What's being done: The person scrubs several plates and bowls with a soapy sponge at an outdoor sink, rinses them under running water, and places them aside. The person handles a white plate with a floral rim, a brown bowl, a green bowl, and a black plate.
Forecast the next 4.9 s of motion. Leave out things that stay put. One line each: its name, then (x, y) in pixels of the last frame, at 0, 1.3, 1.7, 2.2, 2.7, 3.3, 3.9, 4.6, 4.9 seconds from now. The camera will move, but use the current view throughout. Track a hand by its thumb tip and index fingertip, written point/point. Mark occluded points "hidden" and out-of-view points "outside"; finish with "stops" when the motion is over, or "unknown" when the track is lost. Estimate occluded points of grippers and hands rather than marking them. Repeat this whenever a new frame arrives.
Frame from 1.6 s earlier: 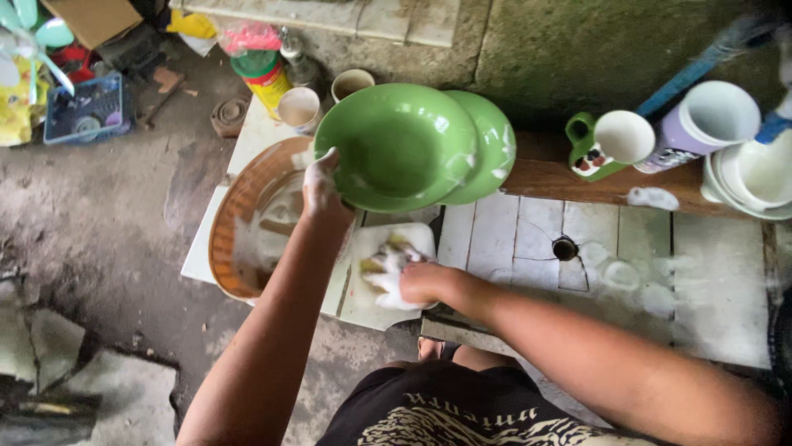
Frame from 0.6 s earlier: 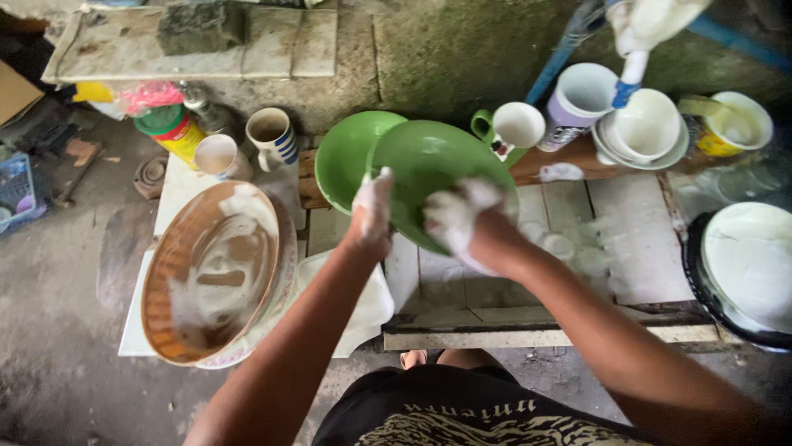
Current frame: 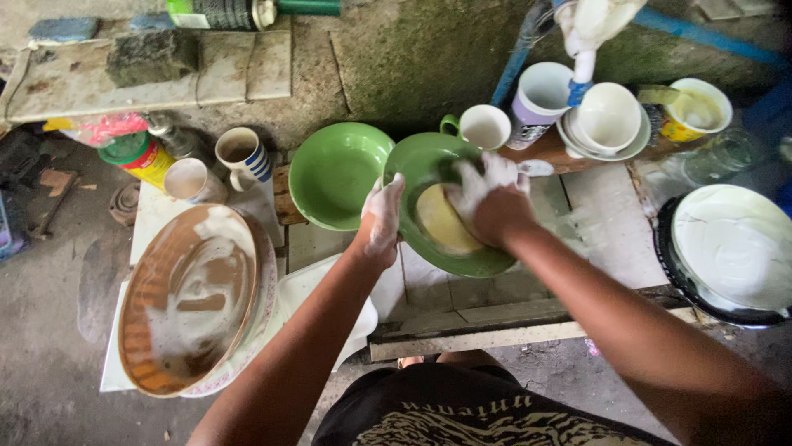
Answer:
green bowl: (450, 204) (537, 177) (538, 198) (530, 204) (454, 157) (490, 173) (455, 163) (473, 176) (442, 174)
soapy yellow sponge: (448, 218) (539, 95) (519, 127) (481, 166) (489, 184) (493, 83) (452, 102) (472, 125) (466, 216)
left hand: (397, 173)/(405, 171) (491, 161)/(480, 142) (491, 186)/(487, 171) (474, 206)/(472, 184) (399, 153)/(396, 145) (437, 163)/(435, 150) (398, 149)/(393, 132) (406, 144)/(410, 143) (382, 155)/(385, 161)
right hand: (446, 200)/(439, 180) (527, 87)/(527, 84) (497, 138)/(495, 125) (472, 180)/(466, 162) (491, 192)/(483, 174) (470, 68)/(475, 60) (448, 125)/(449, 78) (438, 129)/(449, 115) (458, 225)/(437, 206)

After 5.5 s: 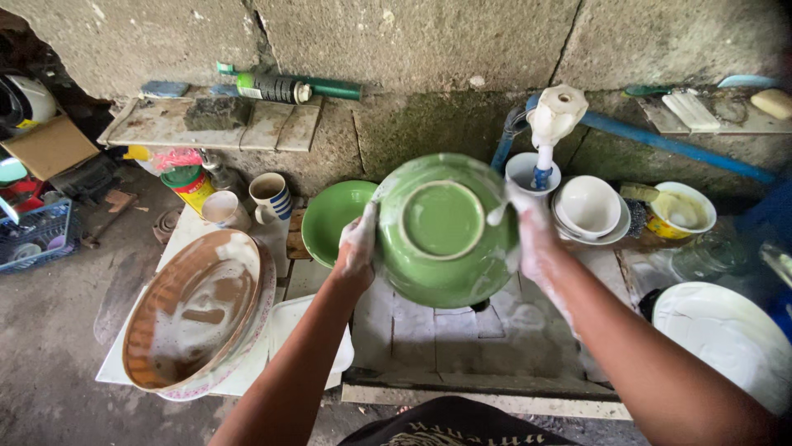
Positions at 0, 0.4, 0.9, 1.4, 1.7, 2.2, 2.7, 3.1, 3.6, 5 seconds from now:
green bowl: (443, 230) (433, 252) (415, 269) (423, 239) (427, 248) (432, 259) (410, 230) (389, 224) (443, 241) (761, 362)
soapy yellow sponge: (520, 225) (415, 203) (414, 217) (456, 269) (489, 225) (433, 186) (387, 220) (428, 222) (486, 262) outside
left hand: (369, 202)/(387, 210) (389, 208)/(400, 198) (399, 218)/(414, 217) (393, 220)/(400, 231) (379, 215)/(390, 226) (384, 209)/(398, 221) (345, 194)/(368, 195) (321, 199)/(341, 188) (408, 200)/(419, 202) (653, 361)/(689, 366)
right hand: (505, 197)/(493, 204) (409, 222)/(421, 202) (397, 219)/(398, 205) (434, 247)/(430, 252) (468, 191)/(465, 195) (412, 174)/(407, 179) (369, 238)/(367, 211) (428, 219)/(421, 206) (467, 226)/(455, 227) (773, 412)/(775, 406)

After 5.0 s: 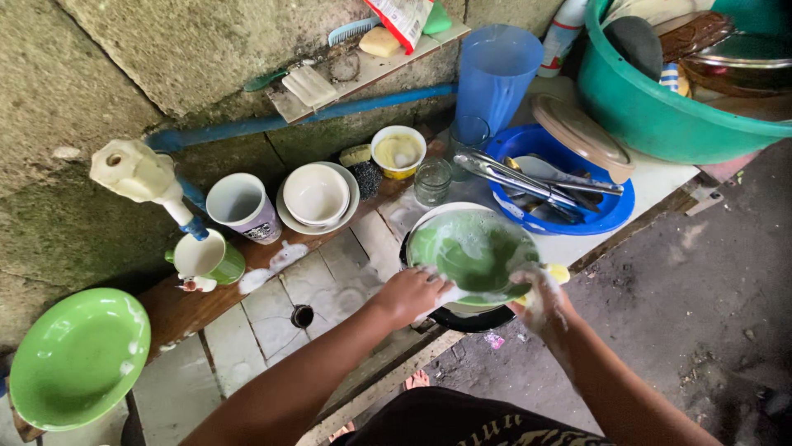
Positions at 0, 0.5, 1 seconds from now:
soapy yellow sponge: (544, 281) (525, 259) (391, 280)
left hand: (427, 294)/(452, 279) (413, 295)/(444, 272) (382, 317)/(381, 294)
right hand: (511, 279)/(518, 268) (512, 262)/(528, 242) (387, 287)/(376, 272)

